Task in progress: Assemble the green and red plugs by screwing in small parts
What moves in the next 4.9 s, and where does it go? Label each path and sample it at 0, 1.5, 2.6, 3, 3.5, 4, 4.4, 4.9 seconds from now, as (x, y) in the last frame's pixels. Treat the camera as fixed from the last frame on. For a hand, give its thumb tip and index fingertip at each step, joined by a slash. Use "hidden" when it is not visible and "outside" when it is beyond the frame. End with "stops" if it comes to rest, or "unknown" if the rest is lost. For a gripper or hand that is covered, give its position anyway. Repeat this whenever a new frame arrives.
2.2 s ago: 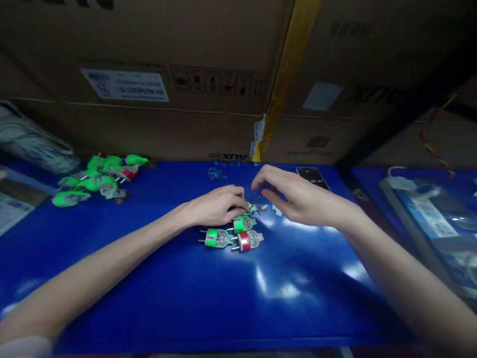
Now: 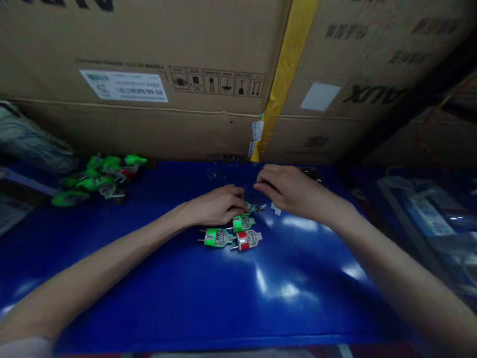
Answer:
small screwdriver with red handle: (261, 192) (259, 188) (264, 195) (262, 190) (261, 193) (271, 194) (262, 196) (271, 194)
right hand: (258, 185)/(261, 191) (259, 184)/(254, 189) (266, 191)/(260, 194) (263, 186)/(259, 193) (263, 193)/(255, 201) (269, 187)/(270, 193) (265, 191)/(258, 200) (269, 189)/(266, 193)

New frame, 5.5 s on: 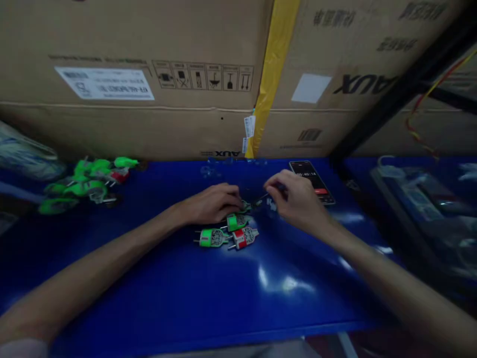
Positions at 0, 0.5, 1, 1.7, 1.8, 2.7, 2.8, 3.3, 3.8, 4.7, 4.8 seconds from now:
small screwdriver with red handle: (269, 193) (251, 190) (262, 190) (262, 190) (256, 189) (255, 190) (258, 189) (254, 189) (259, 190) (253, 191) (254, 188)
right hand: (270, 187)/(266, 192) (253, 185)/(248, 193) (262, 182)/(258, 186) (261, 183)/(259, 188) (257, 190)/(249, 194) (258, 186)/(253, 194) (258, 183)/(254, 189) (257, 187)/(251, 193) (259, 185)/(254, 188) (256, 187)/(250, 194) (255, 183)/(252, 189)

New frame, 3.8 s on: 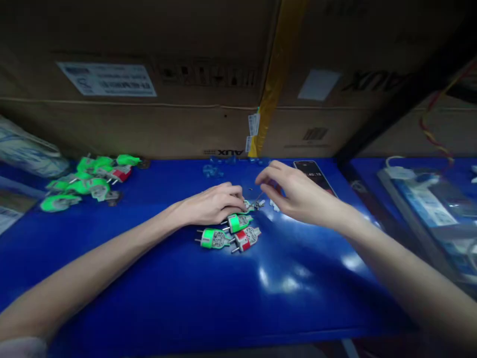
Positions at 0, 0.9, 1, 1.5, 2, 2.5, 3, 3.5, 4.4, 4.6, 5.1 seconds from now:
right hand: (263, 185)/(258, 188) (260, 187)/(254, 195) (258, 182)/(255, 189) (262, 188)/(254, 188) (256, 180)/(255, 185) (259, 186)/(255, 195) (261, 180)/(258, 184) (263, 181)/(262, 187) (261, 182)/(259, 189) (258, 188)/(250, 194) (261, 180)/(256, 183)

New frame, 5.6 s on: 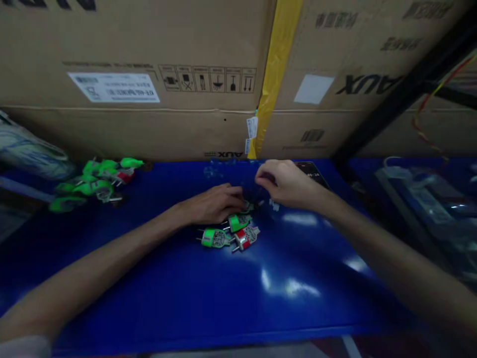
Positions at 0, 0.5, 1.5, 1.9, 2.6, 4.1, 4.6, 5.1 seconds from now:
small screwdriver with red handle: (262, 187) (254, 191) (261, 187) (251, 193) (254, 193) (265, 191) (257, 190) (264, 190)
right hand: (259, 180)/(257, 186) (255, 185)/(252, 192) (260, 183)/(257, 189) (253, 191)/(247, 197) (256, 190)/(250, 197) (264, 185)/(262, 190) (258, 186)/(253, 192) (264, 184)/(260, 188)

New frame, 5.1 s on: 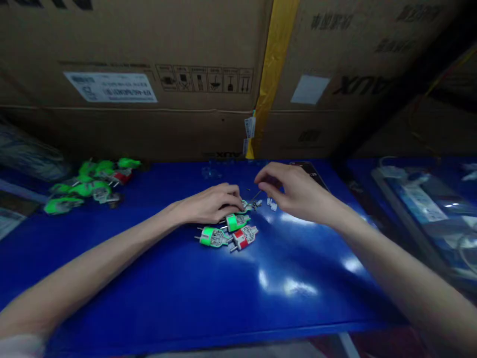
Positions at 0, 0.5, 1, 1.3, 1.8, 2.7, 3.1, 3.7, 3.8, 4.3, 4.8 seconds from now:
small screwdriver with red handle: (262, 190) (277, 185) (284, 194) hidden hidden (266, 211) (262, 207) (259, 206) stops
left hand: (238, 210)/(244, 213) (240, 208)/(242, 205) (240, 211)/(242, 204) (238, 227)/(237, 220) (234, 229)/(237, 223) stops
right hand: (262, 184)/(257, 188) (277, 180)/(275, 179) (275, 183)/(269, 179) (269, 194)/(260, 194) (261, 203)/(258, 204) (260, 220)/(255, 220) (252, 213)/(244, 213) (245, 216)/(242, 215) stops

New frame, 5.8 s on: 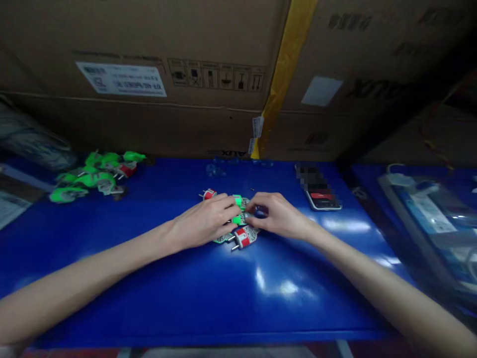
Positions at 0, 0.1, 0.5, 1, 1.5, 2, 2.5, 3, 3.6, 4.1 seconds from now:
small screwdriver with red handle: (262, 209) (261, 210) (261, 210) (261, 210) (262, 210) (281, 184) (274, 192) (267, 195) (278, 188) (275, 192)
left hand: (237, 225)/(238, 220) (237, 225)/(238, 220) (236, 225)/(238, 219) (236, 224)/(238, 219) (237, 225)/(238, 220) (237, 226)/(240, 219) (241, 218)/(243, 212) (242, 212)/(245, 210) (260, 217)/(261, 211) (250, 206)/(255, 205)
right hand: (249, 218)/(248, 217) (249, 218)/(248, 216) (249, 218)/(247, 216) (249, 218)/(247, 215) (248, 219)/(246, 215) (279, 175)/(271, 182) (266, 188)/(267, 195) (259, 189)/(260, 195) (275, 178)/(273, 187) (268, 187)/(270, 194)

